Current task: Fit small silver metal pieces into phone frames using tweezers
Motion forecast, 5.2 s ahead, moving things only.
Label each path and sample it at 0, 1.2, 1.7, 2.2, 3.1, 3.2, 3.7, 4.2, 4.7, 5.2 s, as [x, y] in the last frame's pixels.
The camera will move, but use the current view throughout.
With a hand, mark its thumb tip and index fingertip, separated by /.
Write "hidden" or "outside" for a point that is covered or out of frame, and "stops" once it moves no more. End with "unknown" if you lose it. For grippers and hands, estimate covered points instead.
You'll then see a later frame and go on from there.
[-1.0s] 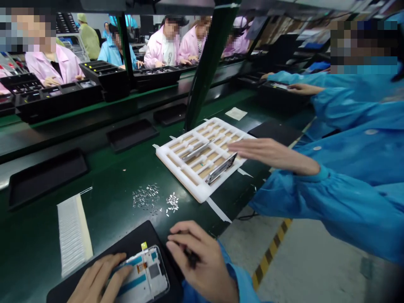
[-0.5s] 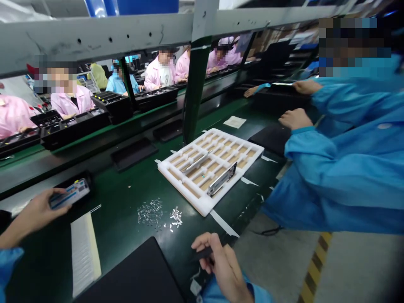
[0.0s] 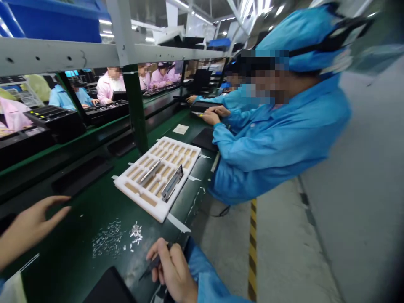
black tweezers: [151, 267] [144, 252] [139, 253] [136, 279] [121, 294] [121, 293] [121, 300] outside outside outside
phone frame with blue strips: [172, 183] hidden hidden outside outside outside outside outside outside outside
right hand: [160, 239]/[146, 261] [131, 254]/[131, 252] [128, 255]/[127, 255] [119, 290]/[116, 290] outside outside outside outside outside outside

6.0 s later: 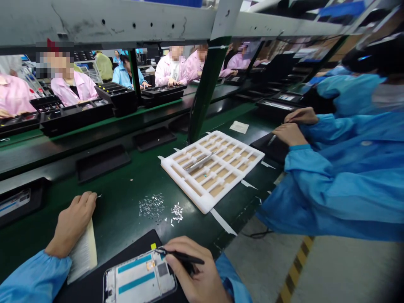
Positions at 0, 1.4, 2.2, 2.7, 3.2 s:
black tweezers: [182, 257] [162, 271] [205, 249] [198, 235] [202, 227]
phone frame with blue strips: [139, 277] [142, 277] [106, 193] [93, 165] [111, 159]
right hand: [170, 255]/[163, 254] [160, 250]/[154, 252] [193, 238]/[183, 242] [214, 222]/[191, 231] [199, 217]/[187, 225]

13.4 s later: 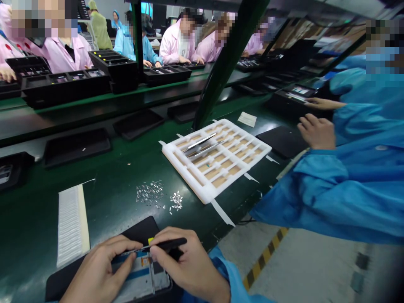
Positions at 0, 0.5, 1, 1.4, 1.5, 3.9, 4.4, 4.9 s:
black tweezers: [164, 245] [167, 249] [169, 260] [167, 265] [165, 266] [160, 266] [189, 250] [219, 233]
phone frame with blue strips: [139, 275] [138, 274] [138, 272] [138, 274] [137, 274] [140, 269] [140, 270] [129, 252]
right hand: [153, 246]/[147, 248] [153, 249]/[147, 252] [153, 258]/[144, 252] [153, 260]/[144, 255] [153, 259]/[142, 257] [159, 244]/[153, 250] [159, 260]/[150, 245] [204, 221]/[190, 227]

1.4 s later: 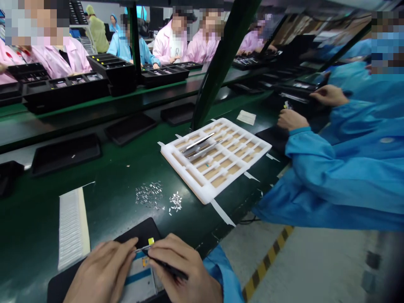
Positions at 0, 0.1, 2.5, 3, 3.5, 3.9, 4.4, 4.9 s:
black tweezers: [167, 267] [164, 268] [160, 268] [188, 251] [218, 234] [213, 234] [209, 235] [197, 231]
phone frame with blue strips: [138, 276] [136, 276] [140, 271] [140, 272] [127, 254] [43, 156] [10, 172] [10, 172]
right hand: [152, 262]/[143, 258] [152, 261]/[141, 259] [159, 246]/[153, 252] [159, 262]/[151, 247] [203, 222]/[189, 228] [213, 221]/[190, 229] [214, 223]/[190, 233] [211, 215]/[188, 221]

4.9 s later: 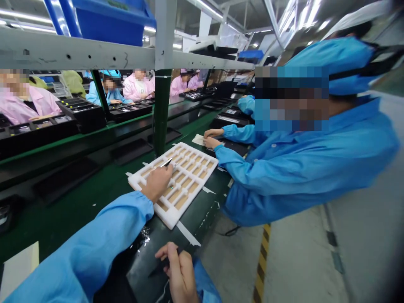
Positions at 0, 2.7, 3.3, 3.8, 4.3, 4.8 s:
black tweezers: [163, 265] [135, 294] [126, 294] [128, 296] outside outside
phone frame with blue strips: [163, 174] outside outside outside outside outside
left hand: [176, 178]/[173, 169] outside/[103, 298] outside outside outside outside/[108, 290]
right hand: [172, 243]/[157, 255] [122, 301]/[119, 294] [111, 302]/outside outside outside outside

